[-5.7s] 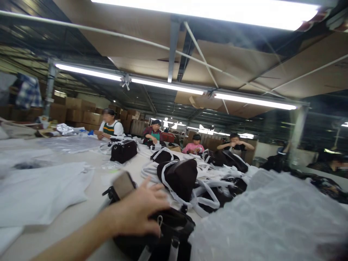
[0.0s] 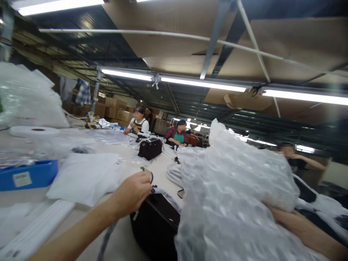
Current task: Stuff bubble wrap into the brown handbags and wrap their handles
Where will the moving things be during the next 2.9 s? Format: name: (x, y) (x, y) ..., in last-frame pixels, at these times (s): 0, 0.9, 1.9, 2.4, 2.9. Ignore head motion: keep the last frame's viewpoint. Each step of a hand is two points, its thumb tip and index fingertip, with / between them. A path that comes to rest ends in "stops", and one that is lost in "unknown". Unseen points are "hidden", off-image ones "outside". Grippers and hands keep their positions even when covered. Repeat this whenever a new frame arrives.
dark brown handbag: (155, 228) (178, 230) (139, 200) (122, 259) (177, 256)
bubble wrap sheet: hidden hidden (178, 211) (184, 218) (189, 186)
left hand: (150, 194)/(148, 198) (153, 237)/(173, 190) (148, 242)/(157, 242) outside (154, 257)/(142, 252)

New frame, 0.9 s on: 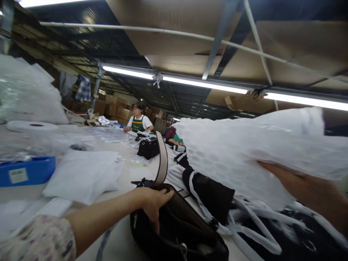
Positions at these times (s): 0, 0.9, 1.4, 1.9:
dark brown handbag: (177, 232) (139, 200) outside (177, 260)
bubble wrap sheet: hidden (177, 212) (184, 220) (190, 187)
left hand: (152, 238)/(173, 190) (146, 243)/(156, 243) outside (154, 260)/(141, 255)

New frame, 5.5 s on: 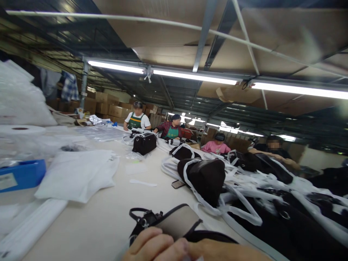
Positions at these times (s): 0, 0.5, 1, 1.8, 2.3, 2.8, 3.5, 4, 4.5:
dark brown handbag: hidden (174, 259) outside outside outside outside outside outside outside
bubble wrap sheet: hidden (180, 247) (190, 240) (189, 250) (187, 248) stops
coiled white-wrapped strap: hidden hidden hidden hidden hidden (255, 239) outside hidden hidden

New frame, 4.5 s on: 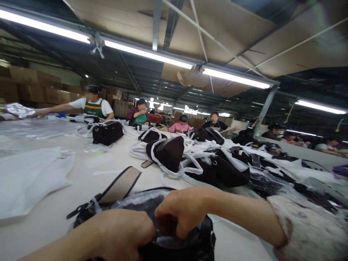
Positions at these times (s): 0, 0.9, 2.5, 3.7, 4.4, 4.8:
dark brown handbag: (160, 246) (161, 241) (131, 217) (127, 217) (132, 223) (131, 229)
left hand: (137, 260)/outside (144, 245)/(153, 246) (93, 200)/(107, 199) (101, 193)/(111, 187) (114, 196)/(111, 197) (112, 200)/(107, 208)

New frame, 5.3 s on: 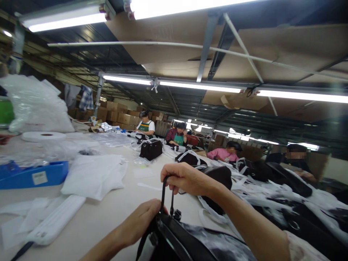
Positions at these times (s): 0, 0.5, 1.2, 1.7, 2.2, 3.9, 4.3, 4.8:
dark brown handbag: (182, 245) (187, 249) (170, 231) (196, 243) (172, 223) (173, 235) (161, 228) (159, 216)
left hand: (162, 201)/(166, 216) (166, 218)/(164, 211) (112, 181)/(113, 185) unknown
right hand: (172, 182)/(164, 185) (175, 184)/(169, 185) (210, 205)/(212, 208) (170, 174)/(181, 183) (169, 209)/(176, 207) (206, 204)/(211, 185) (231, 183)/(221, 179) (225, 152)/(203, 136)

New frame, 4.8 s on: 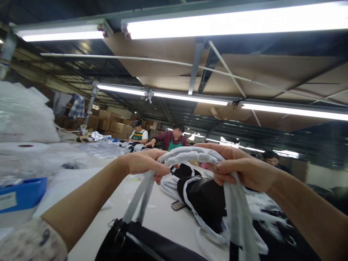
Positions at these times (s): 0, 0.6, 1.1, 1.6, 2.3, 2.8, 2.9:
dark brown handbag: (150, 248) (122, 203) (116, 207) (125, 226) (188, 243) (202, 237) (203, 239)
white paper tie strip: (158, 214) (158, 214) (149, 167) (195, 185) hidden hidden hidden
left hand: (170, 175)/(170, 169) (129, 163)/(127, 170) (145, 161)/(139, 165) (157, 136)/(150, 144) (194, 172)/(180, 176) (206, 139)/(198, 145) (208, 139)/(198, 146)
right hand: (217, 169)/(196, 150) (144, 205)/(144, 202) (165, 179)/(165, 187) (176, 215)/(178, 227) (191, 168)/(188, 177) (196, 161)/(201, 168) (196, 156)/(203, 158)

